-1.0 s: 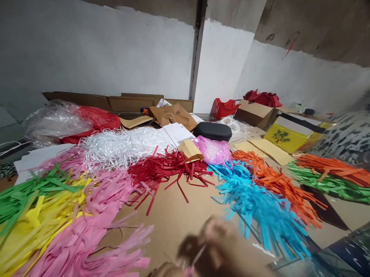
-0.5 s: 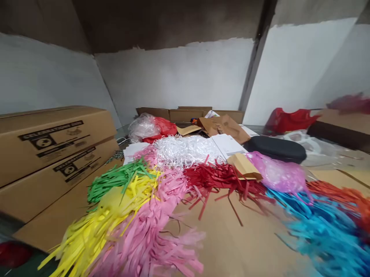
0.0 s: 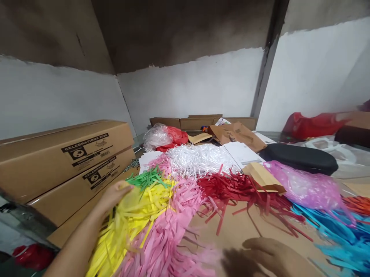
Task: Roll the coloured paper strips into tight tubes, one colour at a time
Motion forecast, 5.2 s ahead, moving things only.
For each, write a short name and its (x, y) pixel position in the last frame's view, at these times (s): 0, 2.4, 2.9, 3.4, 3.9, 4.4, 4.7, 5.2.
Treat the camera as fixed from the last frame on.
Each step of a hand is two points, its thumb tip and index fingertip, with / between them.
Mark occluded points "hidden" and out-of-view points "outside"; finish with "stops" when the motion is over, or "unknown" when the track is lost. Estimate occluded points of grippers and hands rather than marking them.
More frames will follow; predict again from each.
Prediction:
yellow fringed paper sheet: (131, 202) (278, 275) (274, 272) (271, 272) (282, 270) (271, 264) (270, 265) (278, 265)
right hand: (251, 266)/(238, 254) outside outside (282, 274)/outside outside (285, 271)/outside (283, 270)/outside (290, 270)/(287, 267)

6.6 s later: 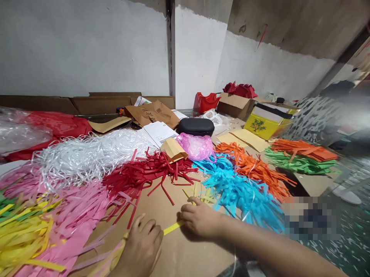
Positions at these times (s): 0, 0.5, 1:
left hand: (160, 239)/(163, 237) (150, 241)/(160, 239) (154, 240)/(153, 244)
right hand: (183, 222)/(183, 224) (178, 228)/(178, 229) (182, 224)/(185, 225)

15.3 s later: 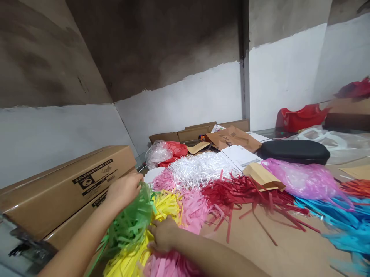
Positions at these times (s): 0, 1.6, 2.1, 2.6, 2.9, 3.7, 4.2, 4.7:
green fringed paper sheet: (132, 218) (304, 271) outside outside outside outside (278, 271) (277, 272)
right hand: (150, 248)/(147, 235) (353, 257)/(293, 236) outside outside (303, 272)/outside outside outside (298, 271)/(305, 274)

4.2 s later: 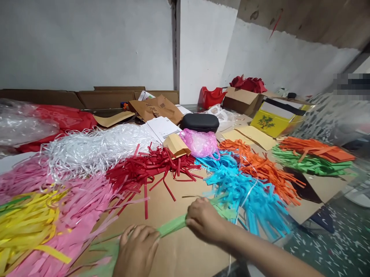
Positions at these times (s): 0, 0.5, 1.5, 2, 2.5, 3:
left hand: (157, 237)/(162, 239) (154, 230)/(158, 233) (157, 231)/(160, 234) (154, 227)/(161, 228) (163, 225)/(167, 229) (163, 235)/(161, 238)
right hand: (185, 222)/(189, 224) (185, 216)/(189, 216) (184, 217)/(185, 218) (184, 221)/(184, 220) (179, 219)/(178, 216) (187, 221)/(190, 221)

